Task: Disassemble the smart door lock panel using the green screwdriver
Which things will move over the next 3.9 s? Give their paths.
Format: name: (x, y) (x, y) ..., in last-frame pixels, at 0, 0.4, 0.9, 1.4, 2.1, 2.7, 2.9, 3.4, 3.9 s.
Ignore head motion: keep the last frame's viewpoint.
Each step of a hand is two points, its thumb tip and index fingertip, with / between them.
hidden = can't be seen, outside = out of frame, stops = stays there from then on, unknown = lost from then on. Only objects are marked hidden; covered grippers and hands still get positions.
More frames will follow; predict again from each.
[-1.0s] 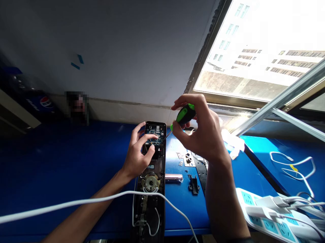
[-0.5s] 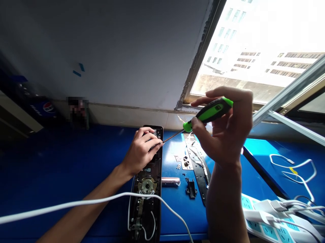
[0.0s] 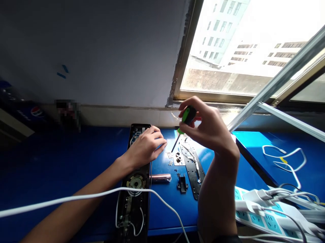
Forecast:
green and black screwdriver: (185, 123) (175, 143) (168, 141) (159, 141) (178, 141) (189, 131) (195, 133) (198, 136) (198, 136)
left hand: (165, 145)/(166, 147) (167, 151)/(165, 154) (157, 146)/(161, 146) (153, 146)/(158, 146) (153, 147)/(158, 147) (168, 164)/(161, 159) (169, 156)/(164, 160) (166, 156)/(170, 160) (169, 155)/(169, 158)
right hand: (183, 125)/(180, 114) (173, 147)/(170, 139) (166, 145)/(166, 137) (158, 147)/(156, 138) (175, 144)/(176, 136) (186, 135)/(191, 125) (191, 136)/(197, 126) (195, 138)/(199, 130) (194, 139)/(199, 130)

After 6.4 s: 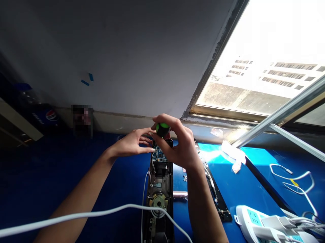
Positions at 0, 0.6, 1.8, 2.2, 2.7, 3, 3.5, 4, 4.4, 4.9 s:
green and black screwdriver: (161, 131) (168, 132) (172, 132) (172, 132) (170, 131) (170, 130) (170, 131) (182, 127) (199, 126) (204, 142)
left hand: (156, 151)/(159, 134) (157, 154)/(161, 138) (157, 154)/(161, 138) (157, 155)/(161, 138) (158, 155)/(160, 139) (157, 155)/(161, 139) (157, 155)/(161, 138) (159, 153)/(160, 140) (161, 148)/(160, 148) (181, 156)/(183, 161)
right hand: (158, 134)/(154, 120) (164, 133)/(160, 127) (165, 132)/(163, 125) (168, 133)/(162, 125) (165, 133)/(163, 123) (167, 134)/(162, 122) (166, 133)/(161, 122) (176, 128)/(181, 117) (189, 127)/(203, 116) (201, 147)/(196, 132)

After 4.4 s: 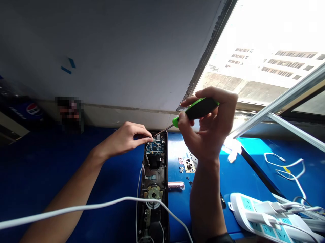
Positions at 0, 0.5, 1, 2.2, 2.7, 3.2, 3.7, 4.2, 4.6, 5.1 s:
green and black screwdriver: (192, 113) (199, 133) (211, 140) (207, 130) (188, 114) (186, 113) (179, 115) (185, 117) stops
left hand: (154, 141)/(153, 141) (175, 148)/(178, 153) (179, 151)/(182, 156) (172, 140)/(177, 138) (160, 143)/(165, 137) stops
right hand: (182, 116)/(196, 102) (196, 138)/(191, 123) (208, 142)/(205, 132) (202, 136)/(205, 118) (183, 119)/(186, 102) (179, 117)/(184, 101) (168, 118)/(172, 104) (177, 116)/(181, 113) (180, 120)/(177, 107) (177, 119)/(178, 108)

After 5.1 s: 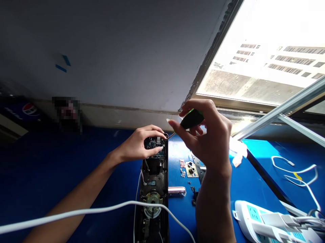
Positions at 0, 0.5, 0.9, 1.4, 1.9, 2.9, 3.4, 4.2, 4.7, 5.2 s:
green and black screwdriver: (188, 122) (187, 122) (187, 122) (186, 122) (186, 121) (208, 118) (219, 146) (229, 149) (188, 125) (158, 129)
left hand: (162, 148)/(167, 140) (162, 148)/(166, 140) (162, 148)/(166, 141) (162, 148)/(167, 141) (162, 148)/(166, 140) (166, 141)/(167, 141) (181, 159)/(182, 167) (185, 164)/(191, 166) (146, 155)/(151, 142) (145, 159)/(147, 148)
right hand: (179, 124)/(181, 112) (181, 125)/(179, 109) (178, 125)/(180, 109) (178, 125)/(179, 109) (177, 125)/(180, 109) (194, 122)/(210, 104) (215, 149)/(209, 133) (224, 153)/(220, 138) (181, 130)/(188, 109) (154, 135)/(150, 120)

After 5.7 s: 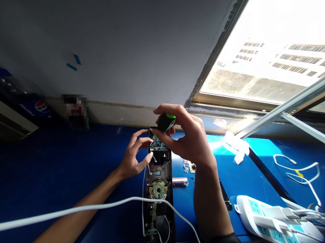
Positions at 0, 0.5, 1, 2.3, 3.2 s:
green and black screwdriver: (164, 124) (156, 133) (164, 129) (166, 130) (168, 126)
right hand: (160, 129)/(154, 115) (154, 136)/(138, 128) (161, 131)/(154, 125) (162, 132)/(156, 123) (162, 130)/(156, 118)

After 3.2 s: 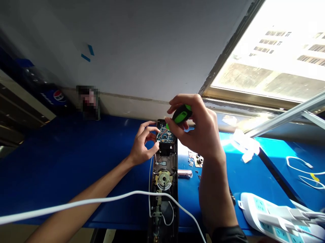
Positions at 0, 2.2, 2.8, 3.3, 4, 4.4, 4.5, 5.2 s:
green and black screwdriver: (178, 117) (244, 141) (225, 133) (210, 125) (199, 128) (188, 154) (185, 160) (182, 164)
black smart door lock panel: (164, 179) (164, 179) (164, 179) (161, 170) (165, 150) (166, 149) (166, 150) (166, 153)
right hand: (172, 121)/(167, 108) (228, 141)/(225, 131) (212, 135)/(212, 127) (200, 128)/(202, 121) (194, 132)/(197, 128) (182, 152)/(183, 148) (180, 156)/(178, 148) (179, 159)/(178, 153)

